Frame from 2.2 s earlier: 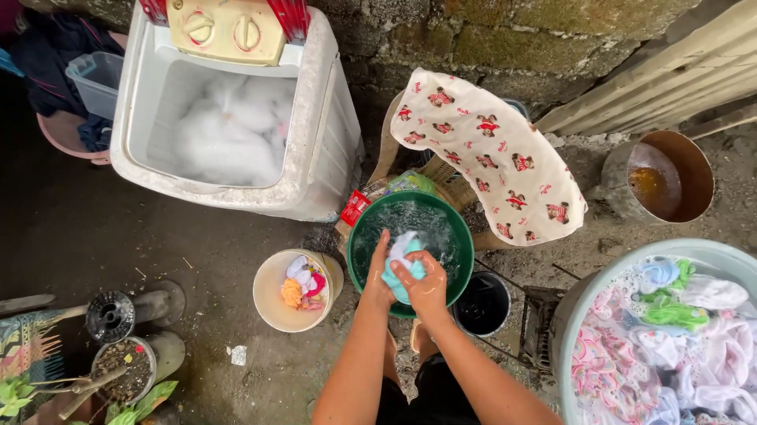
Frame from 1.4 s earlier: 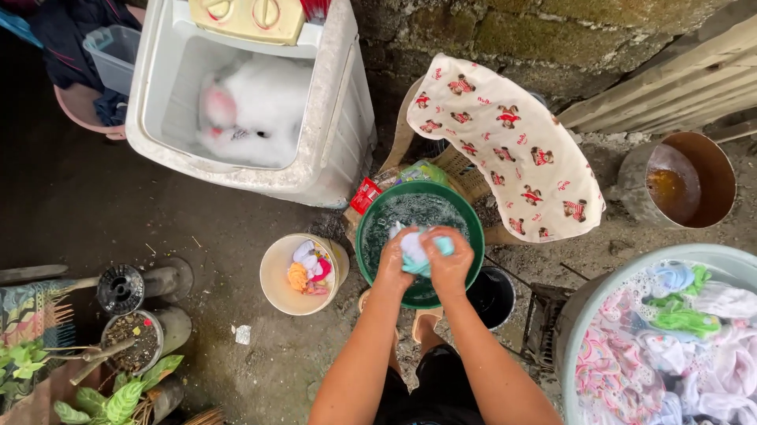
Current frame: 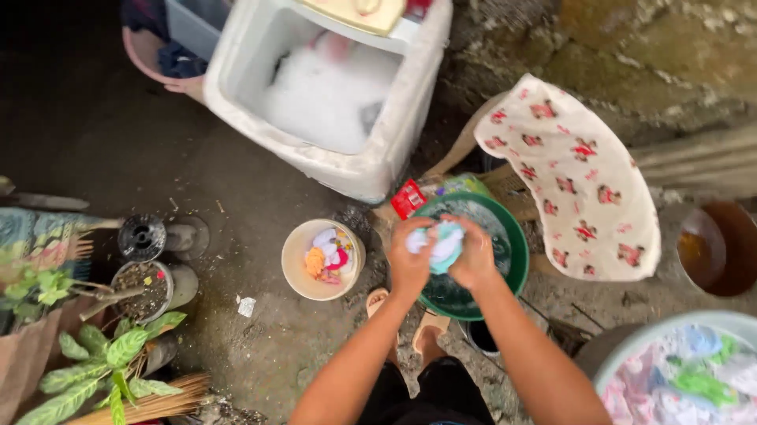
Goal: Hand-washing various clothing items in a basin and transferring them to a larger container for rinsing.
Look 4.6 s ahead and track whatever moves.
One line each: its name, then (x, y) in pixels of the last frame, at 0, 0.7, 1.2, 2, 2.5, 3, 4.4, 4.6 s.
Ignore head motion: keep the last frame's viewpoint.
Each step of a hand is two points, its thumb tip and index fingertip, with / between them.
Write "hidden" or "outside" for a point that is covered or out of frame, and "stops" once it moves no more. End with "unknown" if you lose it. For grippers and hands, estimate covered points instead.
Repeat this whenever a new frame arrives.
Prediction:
turquoise and white cloth bundle: (439, 244) (302, 264) hidden hidden hidden hidden hidden hidden
small white garment: (681, 407) (681, 407) (681, 407) (683, 402) outside outside (639, 400) outside
left hand: (434, 232)/(429, 227) (348, 251)/(345, 239) (558, 340)/(562, 332) (585, 394)/(570, 369) (661, 394)/(649, 391) (687, 401)/(652, 389) (636, 406)/(633, 375) outside
right hand: (458, 219)/(443, 215) (370, 249)/(375, 237) (577, 357)/(572, 346) (662, 404)/(677, 394) outside (690, 423)/(662, 420) (637, 407)/(639, 403) outside

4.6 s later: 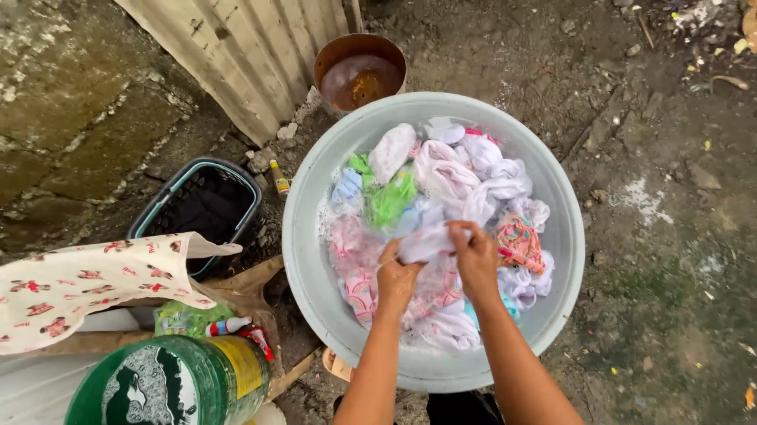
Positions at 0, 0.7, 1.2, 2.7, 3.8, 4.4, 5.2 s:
small white garment: (426, 243) (430, 263) (429, 259) outside stops
small lavender-white garment: hidden hidden hidden (427, 288) (435, 257) (416, 263) (403, 256)
left hand: (428, 258)/(416, 244) (404, 243)/(398, 233) (382, 232)/(413, 249) (272, 301)/(269, 292) (416, 229)/(428, 230) (408, 254)/(400, 263) (391, 247)/(388, 253)
right hand: (448, 228)/(443, 226) (445, 238)/(441, 231) (457, 232)/(450, 242) (299, 297)/(297, 294) (434, 255)/(447, 249) (422, 255)/(431, 244) (423, 250)/(433, 248)

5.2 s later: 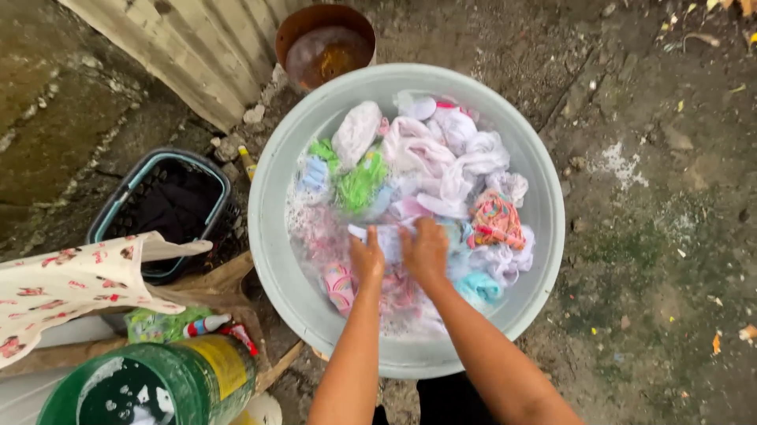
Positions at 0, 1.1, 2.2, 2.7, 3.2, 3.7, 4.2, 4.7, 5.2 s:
small lavender-white garment: (386, 240) (387, 261) (402, 259) (313, 285) outside stops
coral pink patterned garment: (497, 220) (497, 220) (497, 220) (497, 220) (497, 220) (497, 220) (484, 220) (434, 253) (375, 231)
left hand: (372, 231)/(370, 237) (375, 245)/(380, 262) (377, 229)/(395, 257) (277, 283)/(276, 292) (121, 416)/outside (338, 241)/(340, 231) (462, 235)/(461, 232) (415, 212)/(439, 224) (358, 228)/(345, 235)
right hand: (406, 232)/(416, 229) (399, 285)/(391, 243) (408, 233)/(405, 241) (330, 252)/(326, 251) (173, 393)/(151, 381) (370, 240)/(365, 234) (494, 238)/(490, 226) (459, 246)/(460, 226) (394, 226)/(406, 208)

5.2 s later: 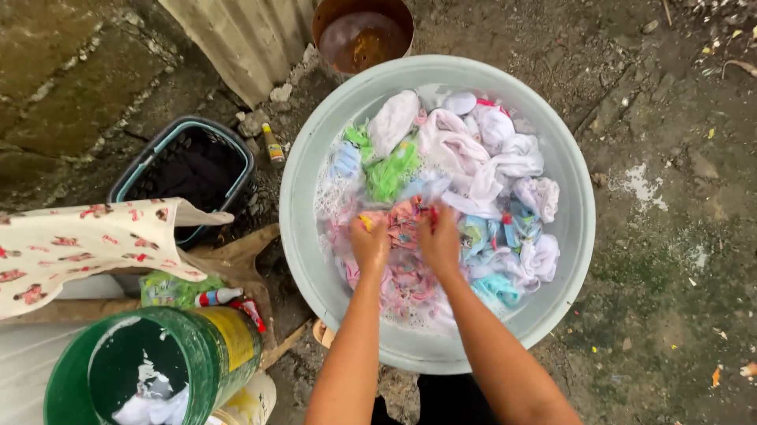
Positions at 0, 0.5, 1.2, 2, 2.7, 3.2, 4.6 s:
coral pink patterned garment: (403, 223) (411, 242) (388, 227) (407, 227) (393, 203) (385, 243) (137, 394)
left hand: (385, 218)/(371, 224) (400, 225)/(401, 229) (384, 234)/(371, 228) (409, 203)/(413, 214) (387, 219)/(380, 205) (345, 217)/(366, 223) (140, 407)/(95, 411)
right hand: (423, 221)/(436, 204) (418, 227)/(419, 233) (392, 230)/(397, 221) (435, 200)/(442, 207) (399, 206)/(401, 197) (366, 237)/(378, 238) (148, 379)/(155, 339)

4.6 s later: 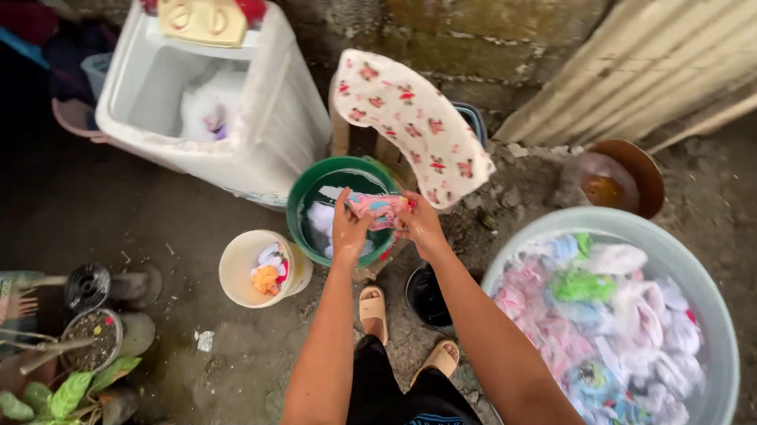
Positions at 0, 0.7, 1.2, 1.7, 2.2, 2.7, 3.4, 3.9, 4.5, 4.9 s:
coral pink patterned garment: (378, 209) (358, 193) stops
small light blue garment: (561, 248) (561, 248) (545, 301) (550, 322) (549, 328) (551, 324) (519, 325) (563, 316) (526, 313) (564, 318)
left hand: (376, 217)/(350, 190) (544, 274)/(546, 261) (558, 298)/(549, 291) (558, 310)/(555, 307) (544, 333)/(549, 316) (589, 318)/(564, 319) (517, 311)/(509, 308) (560, 305)/(550, 311) (519, 316)/(509, 301) (580, 311)/(559, 299)
right hand: (398, 210)/(409, 195) (556, 298)/(552, 293) (571, 337)/(561, 334) (578, 307)/(568, 319) (549, 339)/(565, 335) (562, 331)/(562, 335) (533, 330)/(542, 336) (599, 319)/(594, 326) (538, 335)/(552, 328) (584, 344)/(596, 334)

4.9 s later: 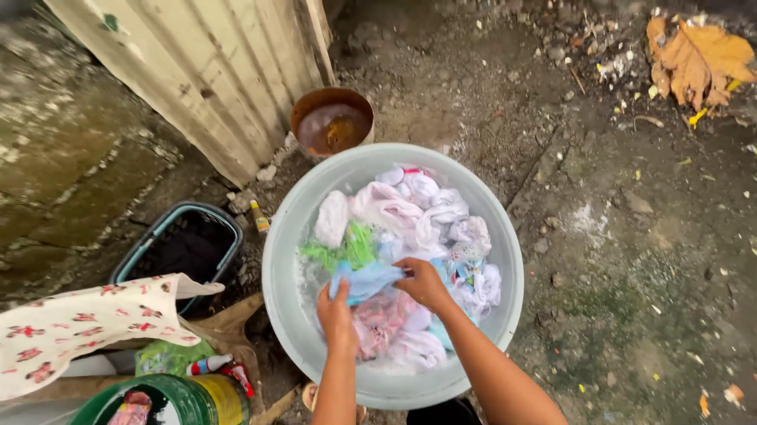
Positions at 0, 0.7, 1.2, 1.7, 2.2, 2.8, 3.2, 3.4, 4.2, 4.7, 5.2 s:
small light blue garment: (365, 281) (379, 285) (386, 252) (396, 254) (256, 309) outside outside stops
pale pinkish-white garment: (331, 218) (331, 218) (331, 218) (331, 218) (331, 218) (331, 218) (331, 218) (331, 218) (381, 264) (374, 283) (385, 281)
left hand: (352, 279)/(343, 280) (376, 261)/(364, 263) (405, 274)/(398, 263) (402, 270)/(391, 263) (238, 341)/(223, 332) outside (230, 355)/(231, 346) (307, 306)/(308, 299) (375, 256)/(368, 250) (377, 272)/(377, 268) (385, 277)/(366, 275)
right hand: (390, 282)/(390, 264) (370, 264)/(367, 257) (379, 221)/(368, 218) (396, 231)/(388, 224) (251, 326)/(239, 302) (142, 421)/(143, 406) (258, 334)/(258, 330) (335, 294)/(333, 291) (406, 250)/(388, 260) (385, 241)/(389, 257) (394, 276)/(407, 261)

